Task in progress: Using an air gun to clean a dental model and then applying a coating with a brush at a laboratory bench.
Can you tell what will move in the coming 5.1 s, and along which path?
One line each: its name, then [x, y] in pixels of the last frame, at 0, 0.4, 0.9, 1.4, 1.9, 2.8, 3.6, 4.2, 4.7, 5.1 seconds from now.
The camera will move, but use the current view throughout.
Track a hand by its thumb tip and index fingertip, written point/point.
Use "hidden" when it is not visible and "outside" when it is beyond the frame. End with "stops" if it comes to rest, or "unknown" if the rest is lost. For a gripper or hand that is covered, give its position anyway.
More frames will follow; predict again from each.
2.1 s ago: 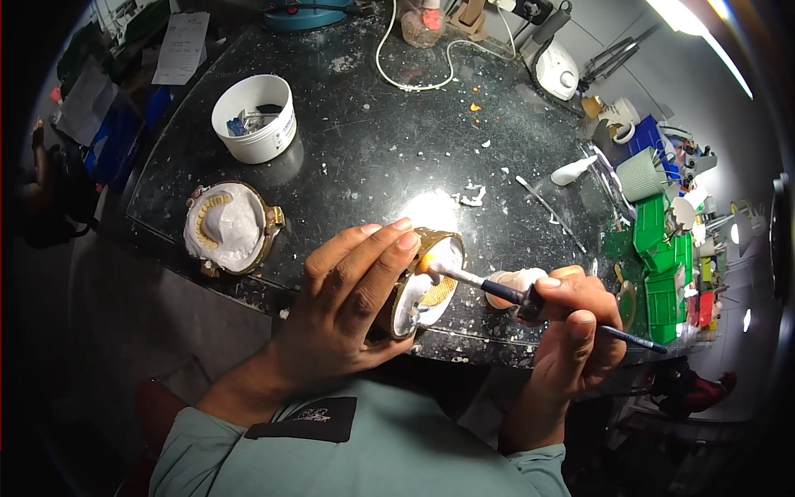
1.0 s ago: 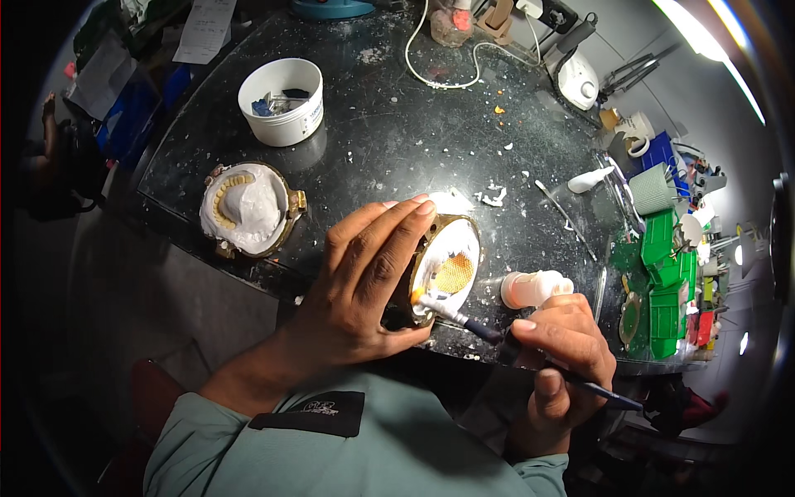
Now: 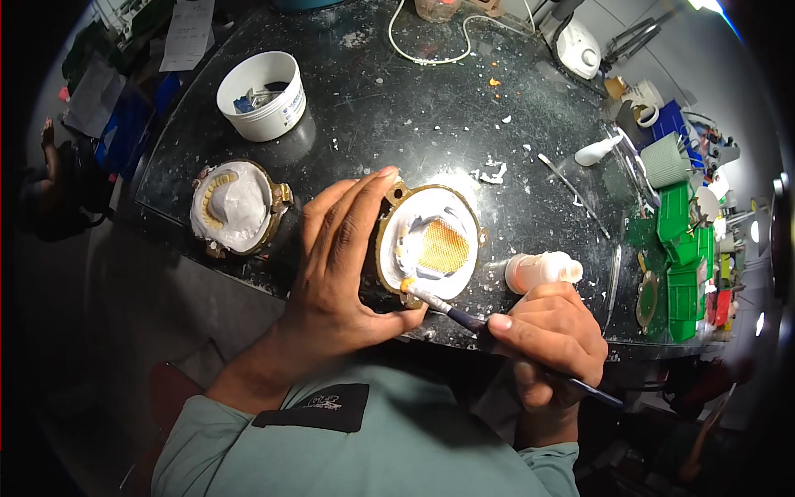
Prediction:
dark-handled brush with bottle cap collar: [504, 338] [676, 328] [613, 300] [630, 292] [660, 271] [546, 322] [524, 338] [520, 338] [535, 332] [539, 342]
small plastic bottle of pink liquid: [542, 272] [542, 272] [568, 281] [550, 263] stops
left hand: [404, 295]/[391, 173] [403, 294]/[392, 169] [401, 291]/[392, 170] [402, 289]/[394, 167] [398, 295]/[397, 174] [405, 300]/[406, 175] stops
right hand: [508, 366]/[499, 315] [706, 344]/[686, 299] [640, 297]/[619, 286] [669, 292]/[641, 277] [705, 255]/[678, 252] [553, 324]/[536, 311] [495, 354]/[515, 318] [498, 358]/[510, 322] [510, 344]/[519, 319] [523, 346]/[529, 328]

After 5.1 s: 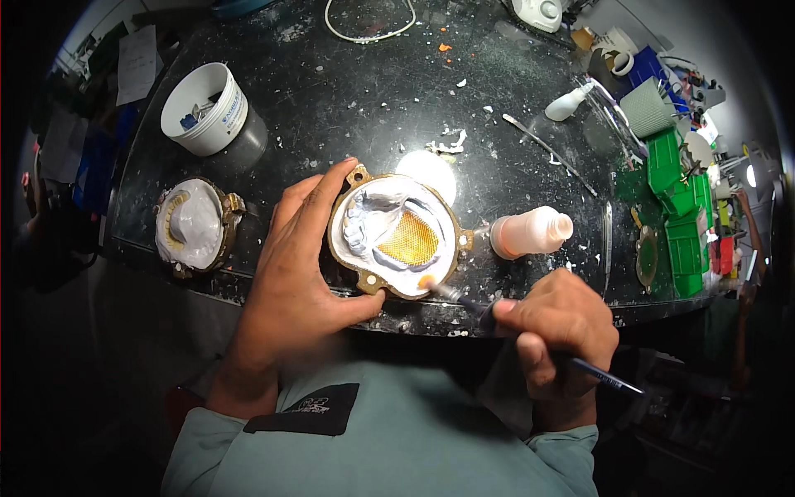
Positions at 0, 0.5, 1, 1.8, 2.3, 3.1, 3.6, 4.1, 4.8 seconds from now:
brass flask half with plaster model and gold mesh: [394, 236] [394, 234] [388, 215] [397, 222] [398, 221] [378, 232] [305, 240] [325, 217] [343, 242]
dark-handled brush with bottle cap collar: [518, 327] [511, 263] [504, 240] [483, 238] [499, 240] [597, 228] [597, 218] [606, 172] [473, 239]
small plastic bottle of pink liquid: [530, 232] [530, 232] [530, 232] [530, 232] [530, 232] [543, 220] [516, 216] [494, 214] [494, 214]
left hand: [363, 285]/[355, 161] [358, 284]/[359, 162] [331, 247]/[331, 150] [386, 289]/[351, 157] [394, 280]/[349, 158] [370, 287]/[335, 165] [294, 350]/[294, 145] [215, 188]/[344, 153] [234, 210]/[366, 158]
right hand: [501, 333]/[504, 313] [509, 273]/[514, 248] [512, 260]/[509, 222] [496, 241]/[490, 217] [508, 245]/[495, 226] [626, 207]/[600, 221] [630, 206]/[602, 210] [645, 120]/[614, 130] [505, 235]/[488, 220]

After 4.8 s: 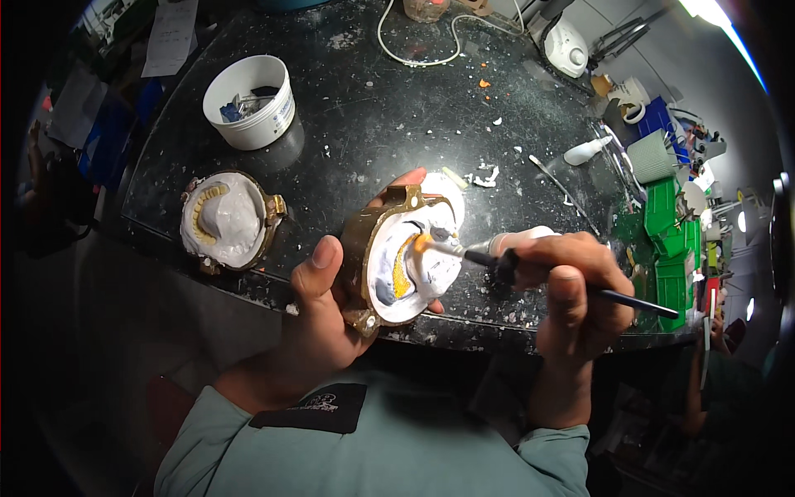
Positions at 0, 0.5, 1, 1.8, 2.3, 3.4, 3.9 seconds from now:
brass flask half with plaster model and gold mesh: [400, 260] [400, 258] [407, 275] [402, 269] [400, 248] [372, 278] [376, 275]
dark-handled brush with bottle cap collar: [522, 270] [517, 291] [522, 299] [532, 296] [519, 282] [626, 340] [564, 315]
left hand: [311, 218]/[415, 182] [325, 218]/[421, 185] [370, 270]/[419, 190] [355, 257]/[417, 187] [311, 205]/[414, 192] [316, 200]/[439, 220] [313, 211]/[426, 219]
right hand: [552, 270]/[531, 255] [536, 285]/[529, 273] [530, 298]/[529, 285] [557, 294]/[550, 281] [515, 297]/[520, 271] [668, 408]/[656, 341] [596, 375]/[595, 285]

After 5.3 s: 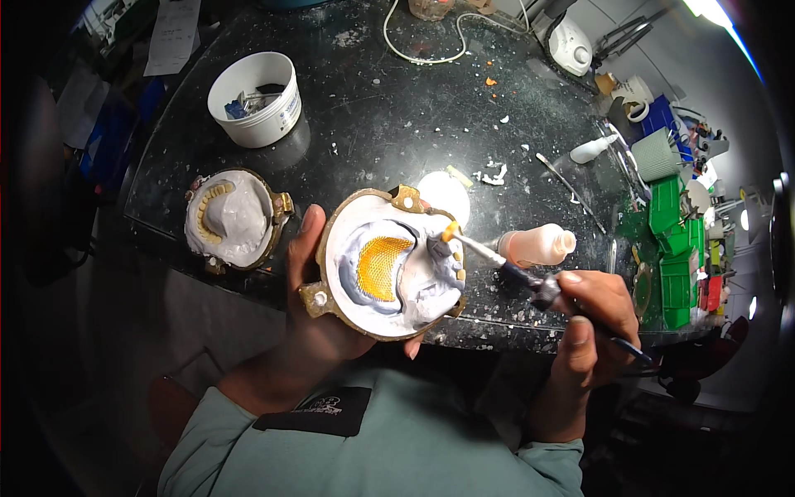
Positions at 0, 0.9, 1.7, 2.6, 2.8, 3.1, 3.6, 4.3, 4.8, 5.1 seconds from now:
brass flask half with plaster model and gold mesh: [390, 265] [405, 282] [417, 294] [405, 267] [397, 258] [397, 258] [394, 264] [401, 289] [404, 279] [409, 259]
dark-handled brush with bottle cap collar: [544, 292] [530, 315] [529, 359] [505, 347] [490, 354] [492, 352] [502, 368] [496, 359] [670, 295] [651, 273]
left hand: [285, 201]/[422, 203] [327, 234]/[421, 203] [391, 307]/[438, 203] [342, 267]/[425, 177] [324, 254]/[408, 167] [313, 256]/[405, 165] [292, 250]/[404, 166] [315, 219]/[461, 205] [335, 215]/[453, 201] [338, 201]/[436, 193]
right hand: [571, 322]/[569, 277] [551, 351]/[544, 307] [541, 407]/[531, 340] [507, 416]/[513, 329] [481, 395]/[496, 331] [499, 371]/[498, 336] [515, 386]/[521, 344] [495, 394]/[496, 340] [713, 320]/[701, 271] [684, 273]/[668, 253]

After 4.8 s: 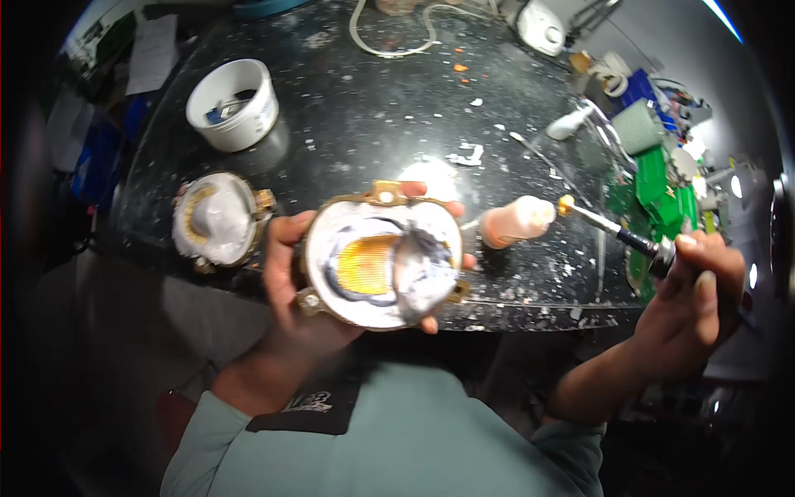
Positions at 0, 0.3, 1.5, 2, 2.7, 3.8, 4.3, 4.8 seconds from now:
brass flask half with plaster model and gold mesh: [381, 261] [387, 242] [393, 254] [388, 250] [385, 251] [389, 250] [391, 249] [388, 233]
dark-handled brush with bottle cap collar: [658, 253] [636, 234] [609, 222] [619, 262] [503, 274] [493, 318] [457, 329] [476, 326]
left hand: [308, 202]/[427, 183] [313, 191]/[409, 177] [319, 192]/[419, 175] [333, 247]/[399, 158] [325, 248]/[399, 160] [326, 228]/[405, 163] [321, 210]/[398, 166] [307, 202]/[379, 168]
right hand: [707, 275]/[688, 226] [671, 230]/[651, 213] [655, 189]/[632, 198] [715, 278]/[668, 238] [572, 298]/[546, 245] [538, 402]/[509, 314] [459, 404]/[468, 330] [462, 363]/[472, 318]

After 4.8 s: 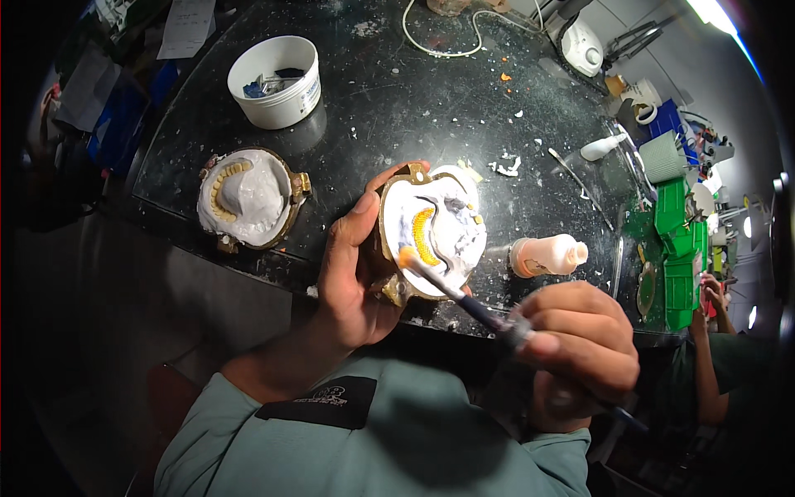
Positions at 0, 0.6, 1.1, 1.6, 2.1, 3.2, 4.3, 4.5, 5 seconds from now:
brass flask half with plaster model and gold mesh: [430, 234] [423, 238] [416, 248] [413, 241] [411, 254] [399, 255] [411, 251] [415, 246] [416, 236]
dark-handled brush with bottle cap collar: [517, 334] [532, 318] [513, 328] [501, 318] [512, 340] [492, 352] [497, 316] [489, 309] [495, 308]
left hand: [352, 191]/[425, 167] [341, 186]/[420, 158] [346, 223]/[421, 148] [320, 214]/[413, 143] [329, 210]/[420, 127] [315, 217]/[421, 128] [331, 195]/[442, 159] [336, 209]/[431, 157] [357, 232]/[422, 151]
right hand: [498, 369]/[514, 327] [551, 330]/[549, 310] [513, 349]/[524, 313] [524, 349]/[529, 302] [544, 371]/[516, 326] [536, 446]/[482, 369] [508, 404]/[492, 311] [506, 394]/[493, 303] [512, 395]/[490, 287]

